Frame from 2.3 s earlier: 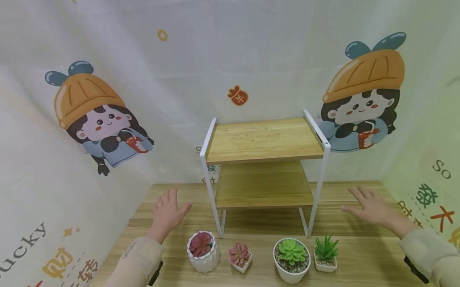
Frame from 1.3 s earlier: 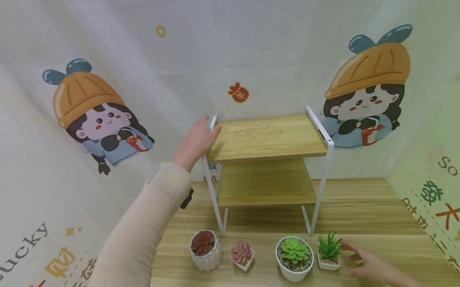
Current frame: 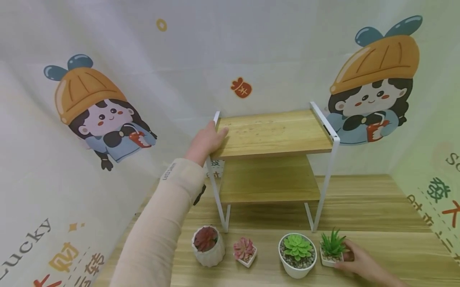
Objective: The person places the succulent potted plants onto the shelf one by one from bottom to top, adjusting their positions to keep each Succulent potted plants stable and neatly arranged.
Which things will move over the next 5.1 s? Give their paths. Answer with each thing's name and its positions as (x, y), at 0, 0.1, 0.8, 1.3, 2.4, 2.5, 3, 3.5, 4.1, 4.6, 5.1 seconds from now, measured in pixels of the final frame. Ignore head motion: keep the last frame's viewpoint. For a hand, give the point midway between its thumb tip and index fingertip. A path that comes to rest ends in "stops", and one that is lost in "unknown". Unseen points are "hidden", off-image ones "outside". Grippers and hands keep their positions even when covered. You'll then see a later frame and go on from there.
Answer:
spiky green succulent in square white pot: (333, 250) (332, 250) (327, 218) (279, 194) (237, 181) stops
right hand: (322, 245) (322, 246) (317, 219) (273, 193) (233, 180) (233, 180) (233, 180) (256, 186) (294, 243) (290, 245) (289, 245)

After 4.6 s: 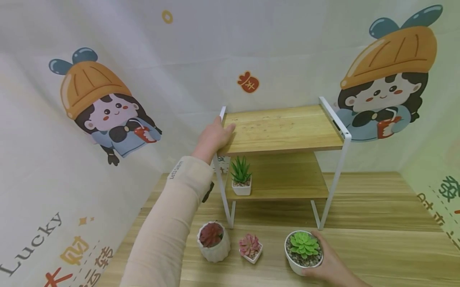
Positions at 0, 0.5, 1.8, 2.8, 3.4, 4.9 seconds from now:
green rosette succulent in round white pot: (304, 253) (304, 252) (291, 184) (297, 173) stops
right hand: (296, 242) (295, 243) (285, 175) (295, 164) (294, 185) (246, 241)

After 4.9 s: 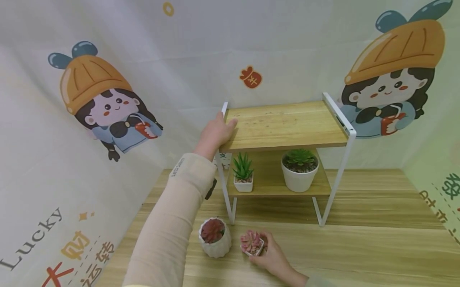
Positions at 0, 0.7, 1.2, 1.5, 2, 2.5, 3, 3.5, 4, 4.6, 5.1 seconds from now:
pink succulent in square white pot: (252, 244) (253, 244) (265, 234) (273, 211) (291, 149) (303, 119) stops
right hand: (247, 238) (249, 240) (260, 228) (269, 206) (288, 149) (296, 119) (300, 117) (302, 114) (321, 106) (323, 115) (322, 115)

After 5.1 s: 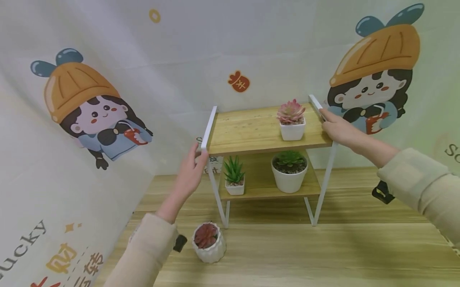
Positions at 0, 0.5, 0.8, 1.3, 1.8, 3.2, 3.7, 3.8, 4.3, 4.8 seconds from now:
dark red succulent in ribbed white pot: (208, 242) (208, 242) (209, 242) (209, 242) (210, 242) (225, 199) (217, 135) (218, 127) (226, 119) (230, 119)
left hand: (199, 146) (200, 218) (200, 232) (206, 232) (205, 232) (218, 188) (211, 127) (212, 120) (219, 113) (223, 114)

